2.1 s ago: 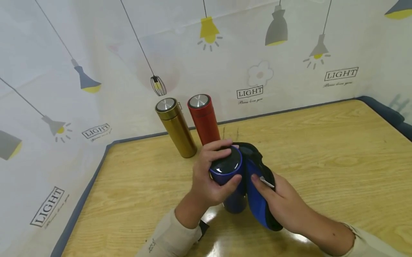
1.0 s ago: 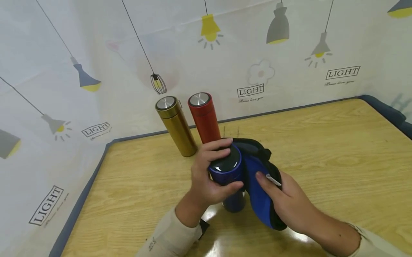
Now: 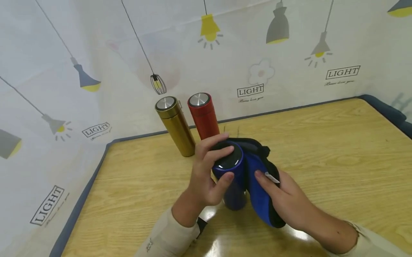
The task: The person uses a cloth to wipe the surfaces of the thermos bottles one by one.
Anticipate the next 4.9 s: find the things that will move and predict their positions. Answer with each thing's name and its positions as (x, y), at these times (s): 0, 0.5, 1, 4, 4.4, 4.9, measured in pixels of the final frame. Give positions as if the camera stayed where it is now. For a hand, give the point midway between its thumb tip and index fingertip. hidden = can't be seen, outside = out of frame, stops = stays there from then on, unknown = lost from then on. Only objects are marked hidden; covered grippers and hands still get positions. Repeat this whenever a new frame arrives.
blue thermos bottle: (232, 181) (232, 178) (232, 179) hidden (235, 178) (220, 172)
blue cloth with black trim: (260, 182) (258, 184) (259, 184) (235, 161) (273, 157) (264, 167)
left hand: (231, 159) (235, 156) (229, 149) (235, 157) (236, 157) (213, 151)
right hand: (248, 166) (244, 165) (244, 165) (245, 159) (280, 144) (268, 153)

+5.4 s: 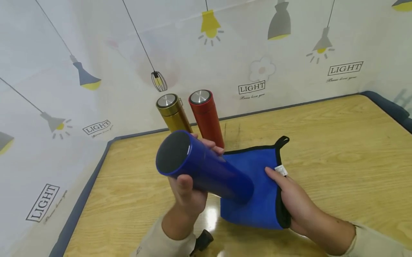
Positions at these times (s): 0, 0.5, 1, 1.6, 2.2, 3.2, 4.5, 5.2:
blue thermos bottle: (209, 170) (211, 172) (202, 171) (187, 164) (163, 156) (160, 154) stops
red thermos bottle: (207, 121) (207, 121) (207, 121) (207, 121) (207, 121) (207, 121) (208, 123) (215, 140)
blue cloth with black trim: (257, 187) (259, 186) (257, 186) (256, 183) (268, 164) (270, 161) (278, 156) (281, 153)
left hand: (190, 152) (197, 159) (180, 161) (171, 154) (160, 137) (147, 134) (208, 116) (216, 131)
right hand: (257, 166) (258, 167) (260, 165) (262, 163) (274, 150) (277, 146) (284, 138) (285, 139)

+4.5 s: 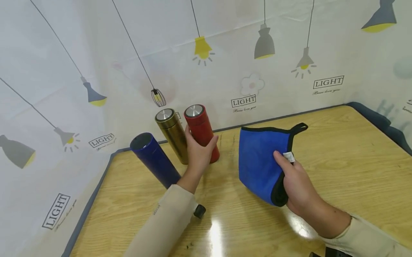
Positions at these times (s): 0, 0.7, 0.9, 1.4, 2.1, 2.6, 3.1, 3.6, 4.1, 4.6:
red thermos bottle: (202, 134) (208, 149) (211, 155) (228, 173) (237, 179) stops
blue cloth with black trim: (265, 163) (268, 161) (269, 160) (272, 157) (267, 164) (263, 164) (266, 164) (264, 166) stops
left hand: (203, 128) (209, 141) (213, 149) (230, 165) (238, 170) (233, 159) (237, 160) stops
right hand: (270, 147) (271, 147) (273, 146) (276, 148) (265, 160) (260, 160) (265, 163) (256, 164) (256, 169) (259, 169)

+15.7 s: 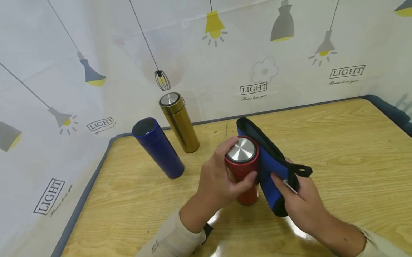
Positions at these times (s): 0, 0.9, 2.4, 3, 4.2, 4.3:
red thermos bottle: (245, 173) (242, 175) (251, 195) (257, 203) (246, 196) (232, 191)
blue cloth with black trim: (272, 166) (270, 170) (285, 153) (290, 157) (288, 163) (291, 162)
left hand: (244, 153) (243, 156) (246, 161) (266, 175) (251, 172) (235, 169)
right hand: (266, 162) (262, 161) (288, 147) (290, 161) (303, 159) (302, 152)

